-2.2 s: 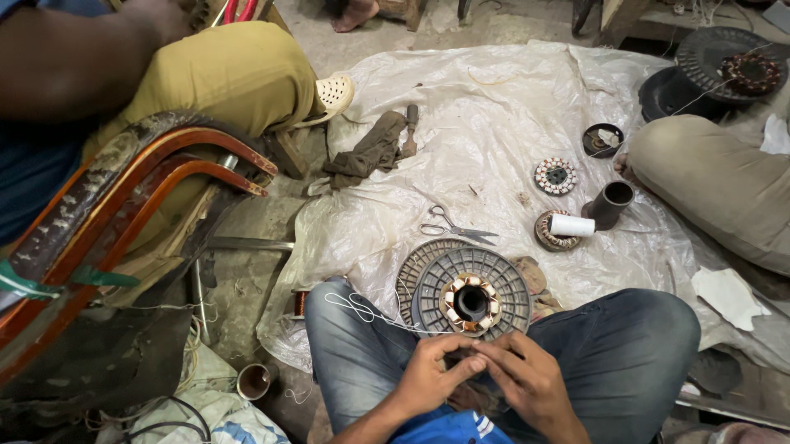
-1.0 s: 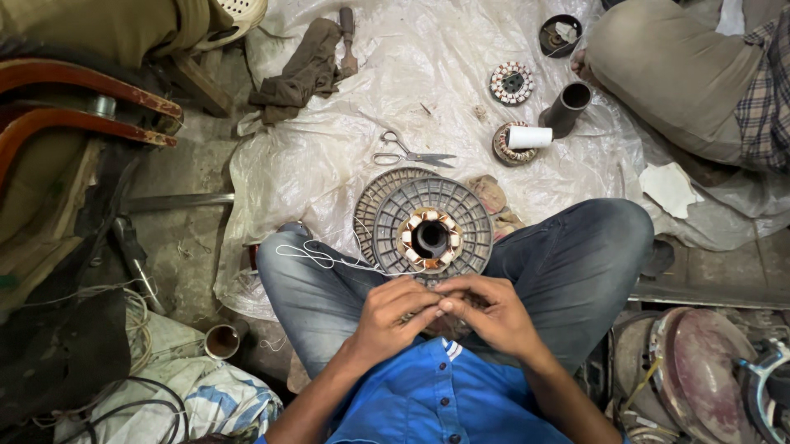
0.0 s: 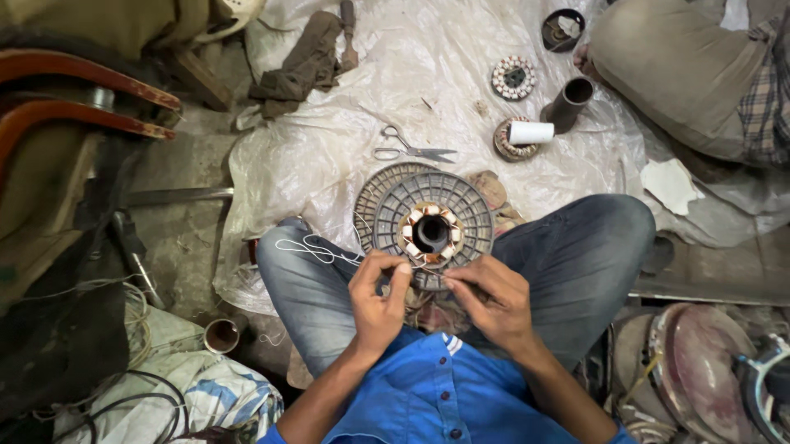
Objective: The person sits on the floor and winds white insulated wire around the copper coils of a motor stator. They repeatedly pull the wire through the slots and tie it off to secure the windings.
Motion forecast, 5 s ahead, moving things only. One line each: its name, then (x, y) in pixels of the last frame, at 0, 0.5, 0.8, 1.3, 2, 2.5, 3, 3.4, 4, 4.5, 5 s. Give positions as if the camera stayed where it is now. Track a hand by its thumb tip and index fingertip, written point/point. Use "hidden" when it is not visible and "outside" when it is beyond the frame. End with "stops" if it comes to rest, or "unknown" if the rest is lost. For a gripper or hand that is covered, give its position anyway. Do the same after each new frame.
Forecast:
white insulated wire: (333, 254) (326, 255) (327, 254) (327, 255) (351, 258) (374, 276) (409, 269) (425, 266) (435, 267) (505, 247) (540, 240)
left hand: (404, 267)/(403, 267) (421, 276)/(409, 263) (416, 273)/(411, 262) (414, 269)/(408, 262) (438, 303)/(436, 293) (447, 342)/(453, 337) (402, 295)/(425, 292) stops
right hand: (449, 283)/(452, 273) (467, 237)/(464, 232) (453, 236)/(451, 232) (453, 228)/(450, 224) (456, 263)/(457, 240) (437, 370)/(424, 350) (595, 240)/(593, 237) (473, 270)/(485, 245) (463, 278)/(468, 263) (532, 237)/(558, 223) (718, 194)/(721, 205)

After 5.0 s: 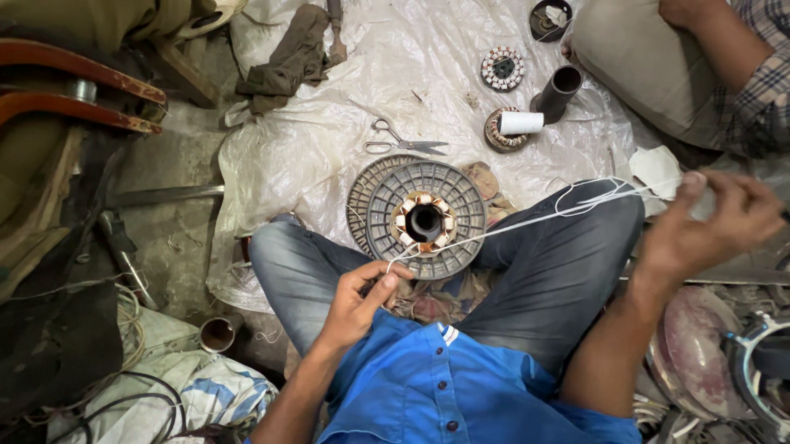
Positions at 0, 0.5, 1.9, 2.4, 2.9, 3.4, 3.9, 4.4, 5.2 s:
white insulated wire: (525, 223) (519, 224) (526, 199) (535, 193) (542, 191) (557, 194) (558, 237) (566, 224) (569, 229)
left hand: (394, 281)/(410, 279) (385, 282)/(402, 278) (408, 255)/(408, 230) (414, 249)/(404, 231) (415, 249)/(413, 237) (421, 261)/(414, 239) (421, 265)/(413, 243) stops
right hand: (694, 172)/(697, 183) (549, 223)/(545, 223) (428, 264)/(423, 257) (418, 237)/(424, 229) (416, 228)/(421, 220) (443, 241)/(457, 215) (644, 239)/(642, 233) (429, 262)/(443, 245) (437, 272)/(431, 276)

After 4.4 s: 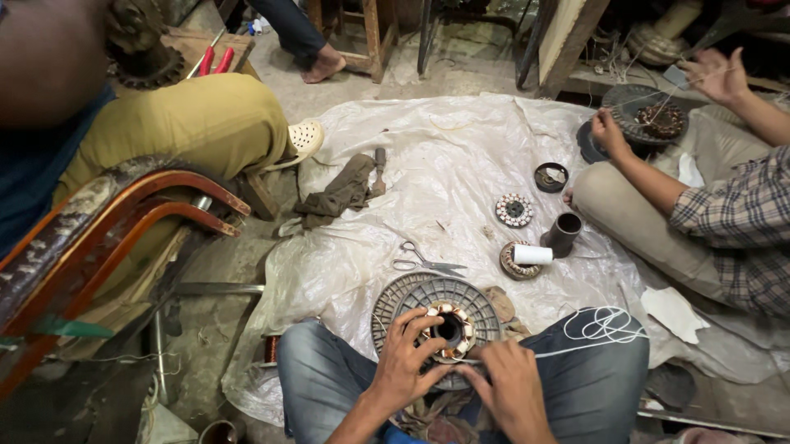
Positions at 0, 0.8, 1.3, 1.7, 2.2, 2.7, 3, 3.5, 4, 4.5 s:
left hand: (450, 370)/(445, 346) (449, 372)/(447, 349) (447, 371)/(443, 349) (447, 371)/(442, 353) (413, 320)/(411, 292) (397, 286)/(353, 233) (465, 332)/(437, 277) (408, 294)/(382, 250) (460, 366)/(459, 313) (475, 417)/(441, 384)
right hand: (460, 369)/(473, 353) (468, 380)/(462, 385) (447, 386)/(448, 385) (448, 387)/(448, 384) (446, 387)/(448, 382) (445, 384)/(448, 380) (444, 385)/(448, 379) (443, 388)/(447, 383) (448, 387)/(445, 369) (448, 392)/(450, 388)

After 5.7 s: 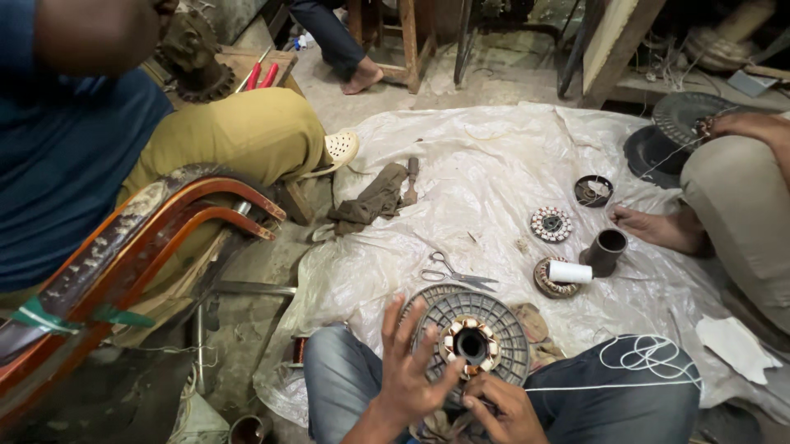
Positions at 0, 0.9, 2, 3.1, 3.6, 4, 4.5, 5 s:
white insulated wire: (634, 368) (632, 362) (632, 358) (634, 374) (634, 376) (635, 376) (607, 396) (579, 382)
left hand: (463, 357)/(433, 325) (430, 319)/(392, 302) (469, 383)/(465, 338) (467, 377)/(472, 352) (470, 374)/(474, 359) (474, 391)/(474, 379) outside/(491, 441) (459, 384)/(457, 367)
right hand: (467, 401)/(472, 398) (465, 400)/(470, 397) (476, 410)/(479, 409) (452, 424)/(453, 429) (454, 425)/(456, 427) (465, 437)/(475, 429) (595, 328)/(624, 319) (585, 329)/(577, 319)

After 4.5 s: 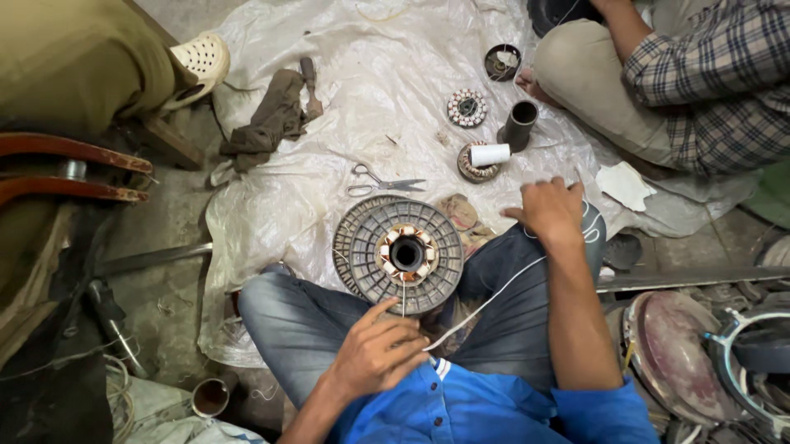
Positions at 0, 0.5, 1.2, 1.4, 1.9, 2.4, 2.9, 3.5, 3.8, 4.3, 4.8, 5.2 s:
white insulated wire: (518, 274) (499, 277) (529, 255) (528, 249) (525, 248) (522, 244) (525, 246) (448, 307) (378, 308) (447, 272) (450, 266) (439, 270)
left hand: (425, 358)/(426, 344) (387, 308)/(383, 295) (379, 291)/(380, 284) (393, 295)/(394, 292) (397, 295)/(385, 293) (388, 294)/(381, 295) (397, 305)/(394, 293) (408, 340)/(414, 320) (400, 349)/(412, 326) (355, 331)/(394, 322) (362, 343)/(400, 332) (372, 351)/(406, 338)
right hand: (504, 213)/(528, 198) (500, 222)/(492, 214) (429, 298)/(425, 288) (434, 273)/(439, 268) (434, 247)/(437, 245) (427, 237)/(429, 236) (420, 267)/(423, 247) (411, 426)/(416, 394) (430, 318)/(415, 298) (647, 185)/(712, 171) (523, 257)/(526, 254) (442, 291)/(448, 263)

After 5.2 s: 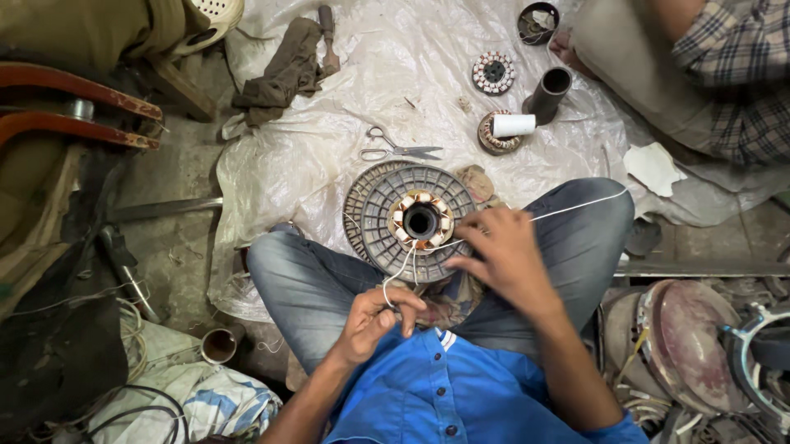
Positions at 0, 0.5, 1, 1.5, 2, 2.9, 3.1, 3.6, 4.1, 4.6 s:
white insulated wire: (459, 243) (504, 228) (483, 233) (500, 234) (498, 224) (480, 229) (480, 230) (479, 232) (469, 232) (490, 235)
left hand: (388, 319)/(422, 308) (378, 320)/(410, 308) (378, 317)/(404, 296) (412, 281)/(425, 272) (428, 256)/(431, 240) (406, 246)/(415, 235) (407, 245)/(417, 233) (415, 246)/(414, 236) (403, 249)/(403, 233) (409, 250)/(407, 241)
right hand: (460, 264)/(469, 237) (648, 172)/(714, 165) (566, 195)/(572, 197) (442, 271)/(434, 259) (447, 259)/(451, 255) (430, 271)/(432, 267) (430, 269)/(434, 265) (430, 268)/(434, 264) (424, 262)/(423, 257) (426, 259)/(425, 252)

